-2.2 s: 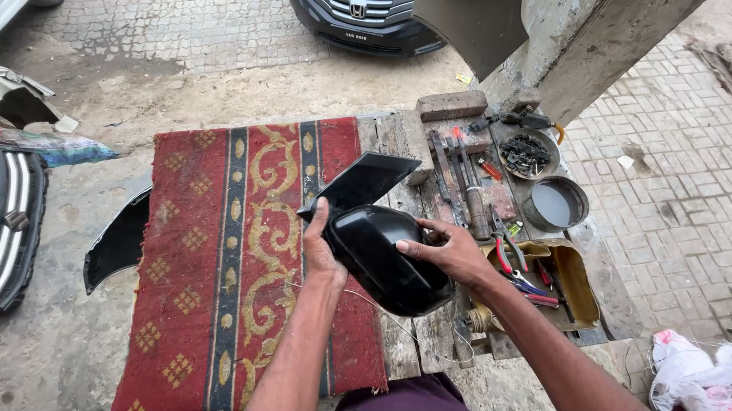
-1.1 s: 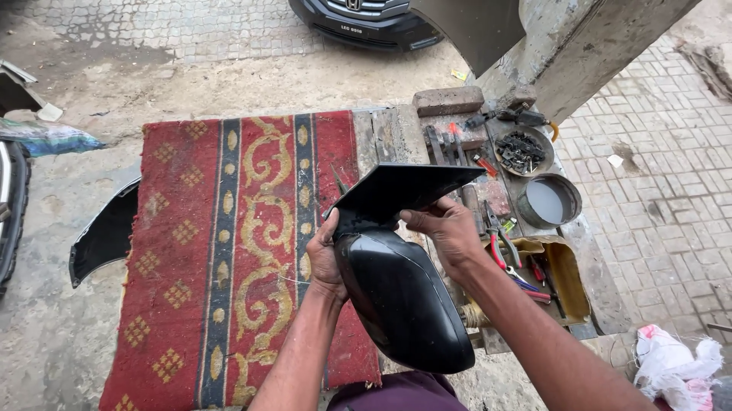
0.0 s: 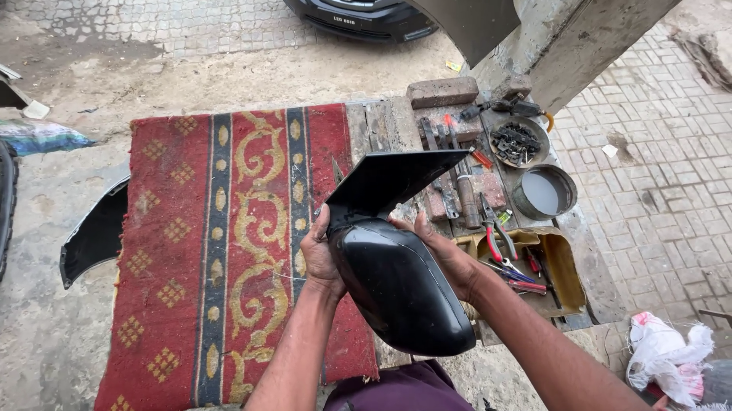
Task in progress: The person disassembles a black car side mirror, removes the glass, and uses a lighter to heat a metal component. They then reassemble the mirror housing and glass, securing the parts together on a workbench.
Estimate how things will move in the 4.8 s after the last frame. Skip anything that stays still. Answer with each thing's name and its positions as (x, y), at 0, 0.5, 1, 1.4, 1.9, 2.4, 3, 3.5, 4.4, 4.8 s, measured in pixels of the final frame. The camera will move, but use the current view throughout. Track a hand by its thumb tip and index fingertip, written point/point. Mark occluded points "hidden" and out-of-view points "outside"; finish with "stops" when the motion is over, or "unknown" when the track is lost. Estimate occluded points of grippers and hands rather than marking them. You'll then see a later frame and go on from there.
black car side mirror: (393, 268) (401, 251) (389, 227) (359, 224) (355, 190) (369, 175) (382, 181) (383, 179) (391, 253) (390, 261)
left hand: (325, 209)/(347, 199) (316, 199)/(349, 188) (362, 200)/(364, 187) (315, 196)/(364, 195) (314, 180)/(332, 176) (284, 188)/(295, 200) (315, 201)/(302, 190) (298, 185)/(301, 189) (326, 200)/(326, 212) (326, 200)/(326, 212)
right hand: (421, 212)/(391, 223) (424, 221)/(406, 222) (405, 181)/(385, 194) (411, 197)/(422, 176) (425, 167)/(382, 180) (444, 146)/(427, 159) (466, 139)/(440, 171) (459, 155)/(448, 169) (383, 162)/(386, 152) (381, 154)/(386, 149)

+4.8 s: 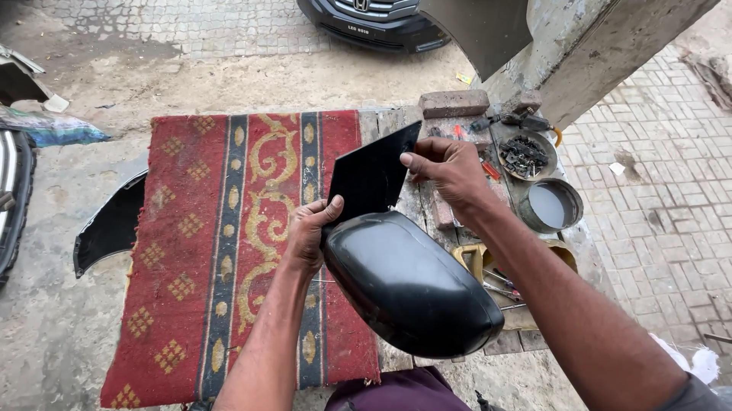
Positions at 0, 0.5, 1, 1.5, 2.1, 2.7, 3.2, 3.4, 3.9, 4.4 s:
black car side mirror: (400, 263) (406, 264) (413, 270) (415, 267) (411, 260) (415, 276) (416, 256) (417, 246) (413, 270) (419, 271)
left hand: (341, 201)/(340, 212) (341, 204)/(339, 214) (350, 204)/(344, 214) (348, 202)/(344, 214) (340, 202)/(339, 214) (354, 210)/(347, 220) (345, 203)/(342, 216) (340, 196)/(339, 212) (344, 210)/(343, 220) (351, 206)/(348, 217)
right hand: (399, 158)/(403, 154) (402, 159)/(406, 153) (389, 162)/(401, 165) (394, 184)/(403, 171) (390, 202)/(399, 187) (400, 170)/(415, 168) (391, 197)/(403, 178) (396, 206)/(396, 195) (411, 162)/(414, 156) (424, 166)/(415, 167)

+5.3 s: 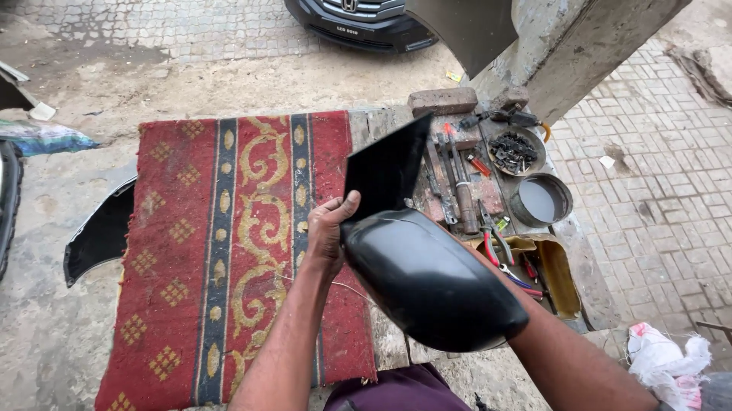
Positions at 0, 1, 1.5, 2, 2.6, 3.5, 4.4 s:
black car side mirror: (416, 260) (408, 266) (414, 261) (401, 247) (368, 255) (331, 254) (351, 252)
left hand: (355, 196)/(355, 206) (359, 198)/(361, 218) (365, 191)/(366, 212) (369, 174)/(376, 204) (377, 226)/(349, 205) (321, 242)/(290, 225) (350, 240)/(312, 230)
right hand: (404, 219)/(392, 220) (393, 227)/(389, 238) (411, 210)/(406, 217) (395, 209)/(396, 219) (398, 196)/(417, 198) (413, 264)/(415, 264) (419, 266)/(420, 266)

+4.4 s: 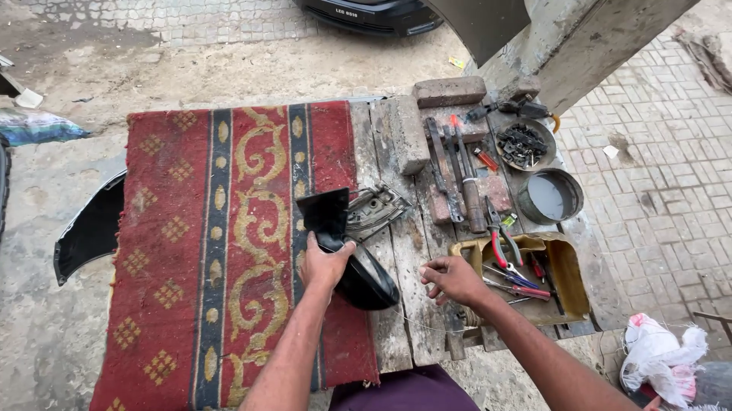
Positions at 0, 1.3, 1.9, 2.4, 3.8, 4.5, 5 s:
black car side mirror: (352, 253) (365, 229) (368, 222) stops
left hand: (352, 243)/(311, 231) (405, 238)/(349, 219) (402, 236)/(346, 218) (403, 229)/(348, 213) (405, 216)/(349, 205) (406, 210)/(351, 200) (409, 208)/(353, 199)
right hand: (425, 271)/(425, 270) (470, 264)/(465, 263) (469, 260)/(466, 254) (470, 257)/(468, 258) (471, 253)/(467, 252) (472, 244)/(470, 246) (497, 211)/(491, 210)

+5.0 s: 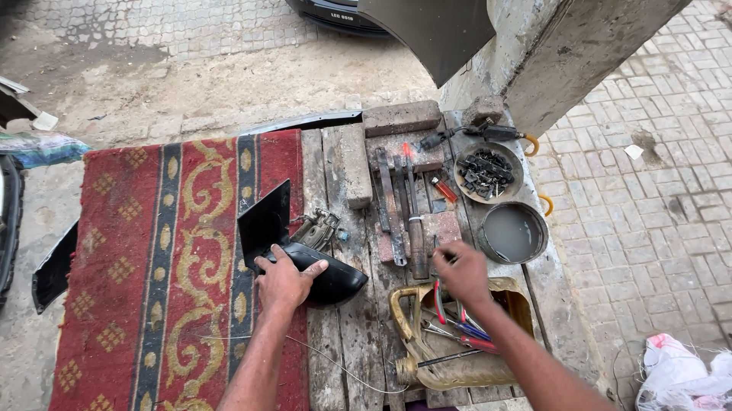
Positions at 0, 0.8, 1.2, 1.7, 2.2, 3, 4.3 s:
dark oblong scrap piece: hidden hidden (504, 171) (515, 160) (496, 161) (496, 161) hidden
right hand: (437, 255)/(432, 252) (489, 183)/(504, 167) (510, 183)/(513, 173) (515, 175)/(529, 166) (510, 196)/(500, 191) (514, 192)/(499, 176) (504, 187)/(491, 180)

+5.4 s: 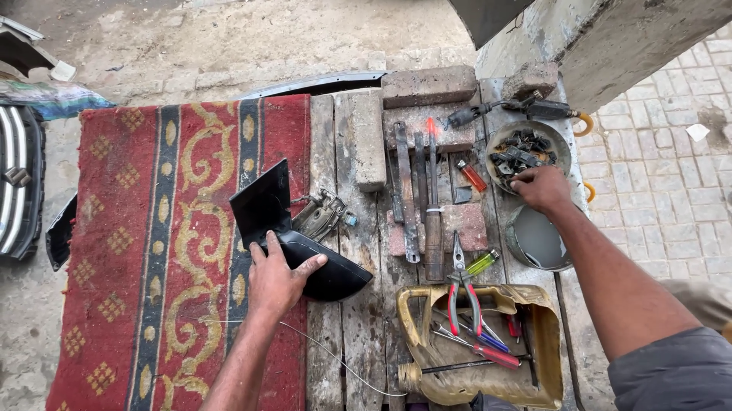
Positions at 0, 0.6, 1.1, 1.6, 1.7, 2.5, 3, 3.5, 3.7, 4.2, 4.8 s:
red-handled needle-nose pliers: (461, 280) (461, 280) (461, 280) (461, 280) (461, 280) (445, 275) (457, 298) (320, 355) (322, 366) (330, 371) (344, 367)
small metal clip: hidden (511, 173) (455, 198) (357, 277) (350, 280) (262, 281) (273, 281) (289, 279) (296, 285) (305, 288) (313, 291)
left hand: (324, 254)/(269, 235) (321, 261)/(265, 239) (310, 283)/(256, 250) (287, 292)/(248, 264) (279, 289)/(251, 266) (254, 282)/(260, 281) (267, 284)/(271, 277) (285, 285)/(289, 274) (291, 290)/(296, 278) (298, 285)/(303, 273) (307, 287)/(310, 275)
right hand: (514, 182)/(510, 178) (514, 176)/(514, 170) (462, 201)/(461, 195) (360, 286)/(367, 270) (353, 293)/(362, 274) (434, 284)/(455, 270) (461, 287)/(464, 290) (333, 353)/(343, 313) (332, 375)/(341, 326) (357, 385)/(353, 337) (361, 379)/(360, 335)

